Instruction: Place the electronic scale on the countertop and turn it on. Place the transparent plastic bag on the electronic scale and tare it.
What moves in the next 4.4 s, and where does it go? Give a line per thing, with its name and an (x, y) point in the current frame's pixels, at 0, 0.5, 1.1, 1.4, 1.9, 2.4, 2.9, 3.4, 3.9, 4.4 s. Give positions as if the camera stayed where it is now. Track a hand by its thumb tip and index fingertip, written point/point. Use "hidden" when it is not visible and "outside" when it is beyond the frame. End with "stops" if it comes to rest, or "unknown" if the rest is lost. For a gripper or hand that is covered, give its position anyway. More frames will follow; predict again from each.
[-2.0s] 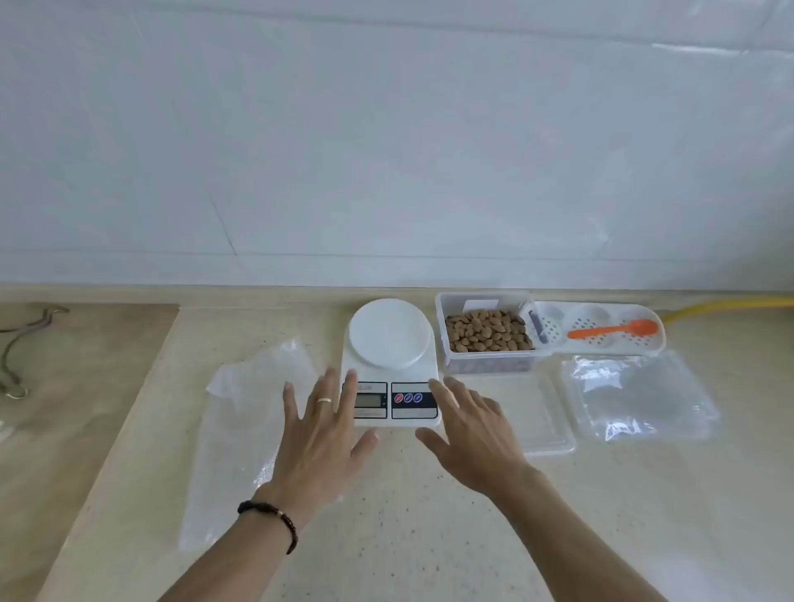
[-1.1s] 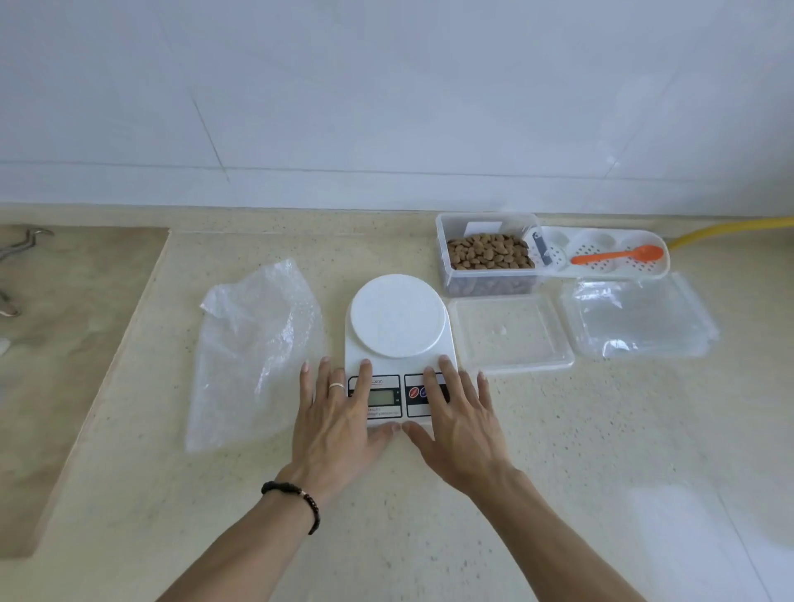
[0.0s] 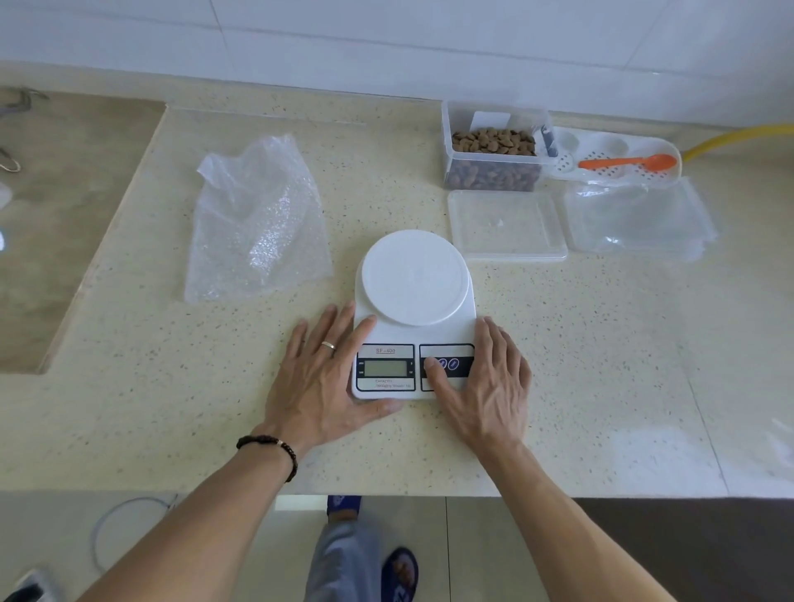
left hand: (403, 401)/(368, 314) (402, 403)/(362, 316) (401, 400)/(350, 310) (399, 400)/(349, 311) (399, 401)/(350, 310) (400, 401)/(350, 309) (388, 372)/(347, 300) (580, 243)/(538, 202) (614, 240)/(602, 170) (621, 192)/(628, 168)
right hand: (433, 358)/(482, 321) (441, 371)/(481, 324) (454, 362)/(478, 320) (454, 362)/(476, 320) (454, 359)/(475, 322) (450, 357)/(469, 322) (468, 346)/(490, 311) (626, 261)/(646, 242) (655, 227)/(690, 188) (713, 224)/(716, 187)

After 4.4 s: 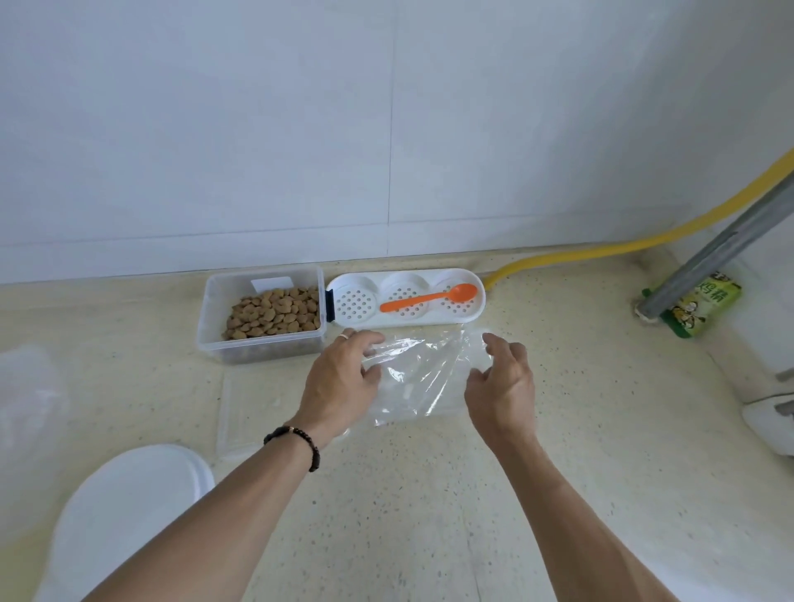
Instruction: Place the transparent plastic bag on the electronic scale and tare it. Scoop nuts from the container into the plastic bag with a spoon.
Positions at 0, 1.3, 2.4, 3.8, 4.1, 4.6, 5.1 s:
transparent zip bag: (419, 376) (187, 505) (142, 485) stops
left hand: (378, 363)/(384, 335) (99, 459)/(81, 462) outside outside outside/(50, 523) (325, 386)/(320, 326) (409, 308)/(390, 288)
right hand: (485, 379)/(485, 336) (262, 465)/(259, 474) outside outside (158, 601)/(206, 518) (383, 372)/(405, 344) (416, 295)/(414, 284)

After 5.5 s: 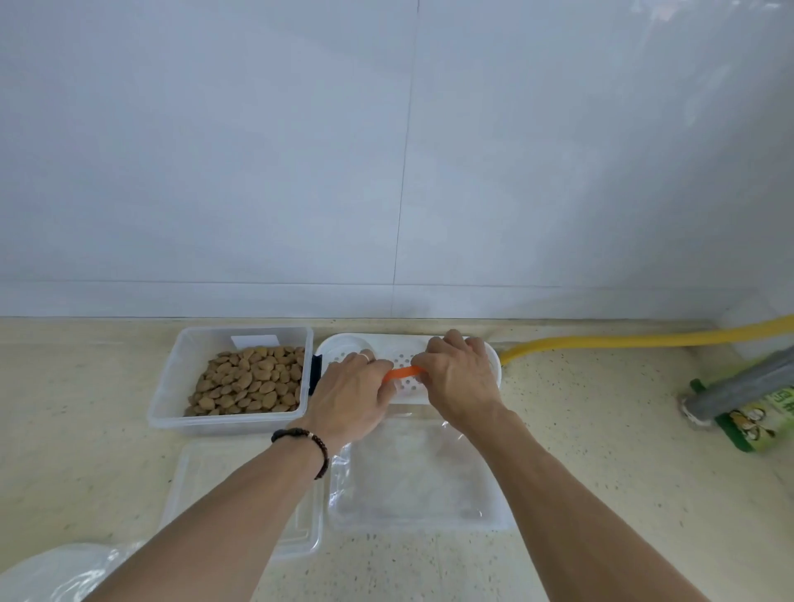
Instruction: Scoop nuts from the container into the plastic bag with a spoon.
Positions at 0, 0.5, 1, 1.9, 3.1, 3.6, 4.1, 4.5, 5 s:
transparent zip bag: (81, 571) (81, 571) (81, 571) outside (10, 582) (91, 500) (104, 451) (135, 448) (148, 406)
orange plastic spoon: (416, 370) (327, 349) (132, 485) (126, 539) (70, 494) (170, 438) (270, 371) (259, 390) (288, 374)
left hand: (397, 373)/(392, 375) (288, 390)/(289, 392) (14, 595)/(35, 553) outside/(8, 579) outside/(23, 466) (69, 560)/(92, 431) (105, 505)/(107, 404) (140, 485)/(127, 398) (170, 433)/(147, 357)
right hand: (426, 388)/(423, 384) (331, 358)/(344, 380) (109, 503)/(97, 521) outside (34, 576)/(27, 572) (158, 459)/(161, 503) (292, 373)/(302, 355) (284, 382)/(286, 371) (321, 378)/(332, 365)

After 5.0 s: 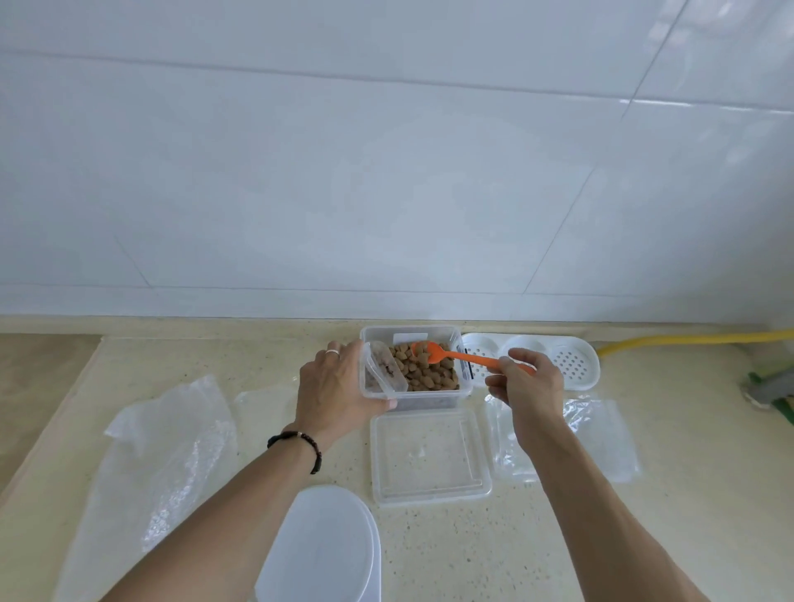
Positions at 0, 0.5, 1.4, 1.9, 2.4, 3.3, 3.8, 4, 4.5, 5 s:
transparent zip bag: (354, 385) (371, 375) (355, 387) (376, 368) (369, 367) (343, 382) (360, 369) (366, 368) (354, 371) (345, 375)
orange plastic spoon: (474, 359) (436, 346) (466, 372) (447, 343) (456, 331) (439, 371) (442, 338) (421, 345) (458, 347) (429, 371)
left hand: (400, 400)/(366, 346) (409, 394)/(376, 335) (397, 403)/(361, 349) (413, 385)/(377, 328) (406, 385)/(366, 328) (383, 399)/(344, 343) (397, 384)/(361, 332) (406, 380)/(367, 334) (384, 385)/(346, 334) (376, 391)/(340, 340)
right hand: (507, 360)/(509, 352) (460, 336)/(463, 323) (499, 371)/(505, 361) (475, 331)/(475, 325) (493, 329)/(493, 328) (468, 365)/(464, 364) (476, 332)/(474, 331) (444, 340)/(444, 344) (485, 339)/(481, 342) (454, 366)/(449, 364)

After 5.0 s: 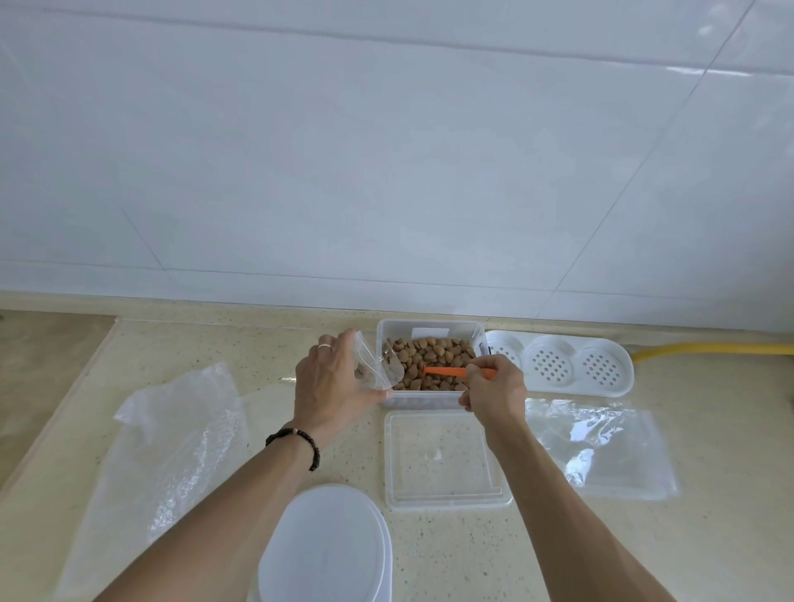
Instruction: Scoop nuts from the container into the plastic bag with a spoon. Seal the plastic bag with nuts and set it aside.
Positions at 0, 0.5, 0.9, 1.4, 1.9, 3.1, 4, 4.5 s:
transparent zip bag: (360, 372) (364, 366) (380, 355) (381, 360) (397, 507) (361, 528) (346, 532) (346, 532)
orange plastic spoon: (449, 371) (467, 357) (432, 338) (403, 378) outside outside stops
left hand: (392, 390)/(356, 334) (396, 382)/(360, 324) (418, 368)/(379, 321) (407, 392)/(366, 315) outside/(398, 467) (319, 506)/(315, 525) (305, 520)/(321, 473) outside/(270, 511)
right hand: (477, 367)/(471, 365) (498, 366)/(496, 360) (466, 330)/(463, 333) (511, 372)/(507, 370) outside (446, 542)/(440, 547) (403, 542)/(459, 509) (319, 580)/(373, 518)

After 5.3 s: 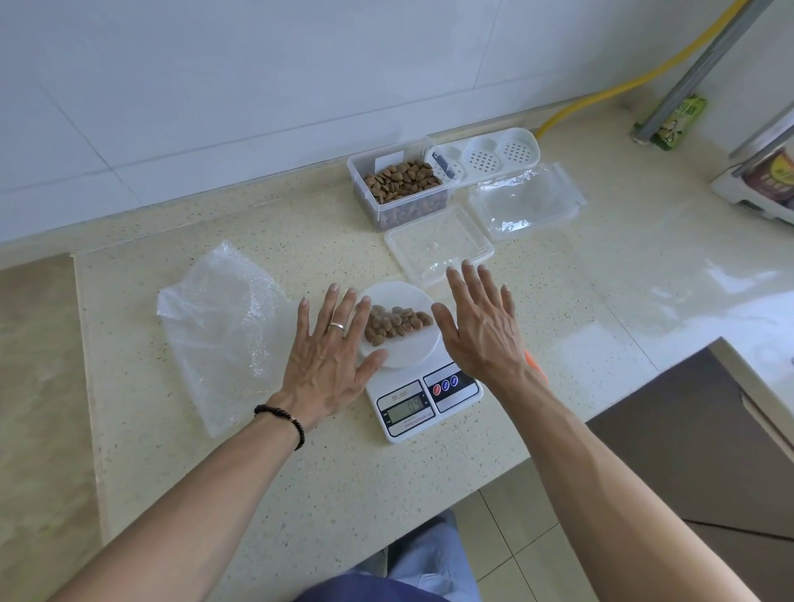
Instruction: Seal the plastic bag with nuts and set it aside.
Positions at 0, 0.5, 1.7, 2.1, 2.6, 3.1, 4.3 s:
transparent zip bag: (401, 313) (439, 307) (431, 280) (444, 228) (457, 222) (467, 229) (644, 239)
left hand: (383, 346)/(360, 296) (443, 280)/(427, 249) (471, 210)/(451, 223) (451, 153)/(442, 167) (480, 142)/(474, 159) (522, 146)/(516, 158) (645, 182)/(647, 189)
right hand: (437, 303)/(453, 264) (498, 288)/(508, 293) (488, 266)/(492, 273) (503, 205)/(498, 207) (519, 178)/(523, 186) (532, 157)/(535, 169) (694, 229)/(698, 221)

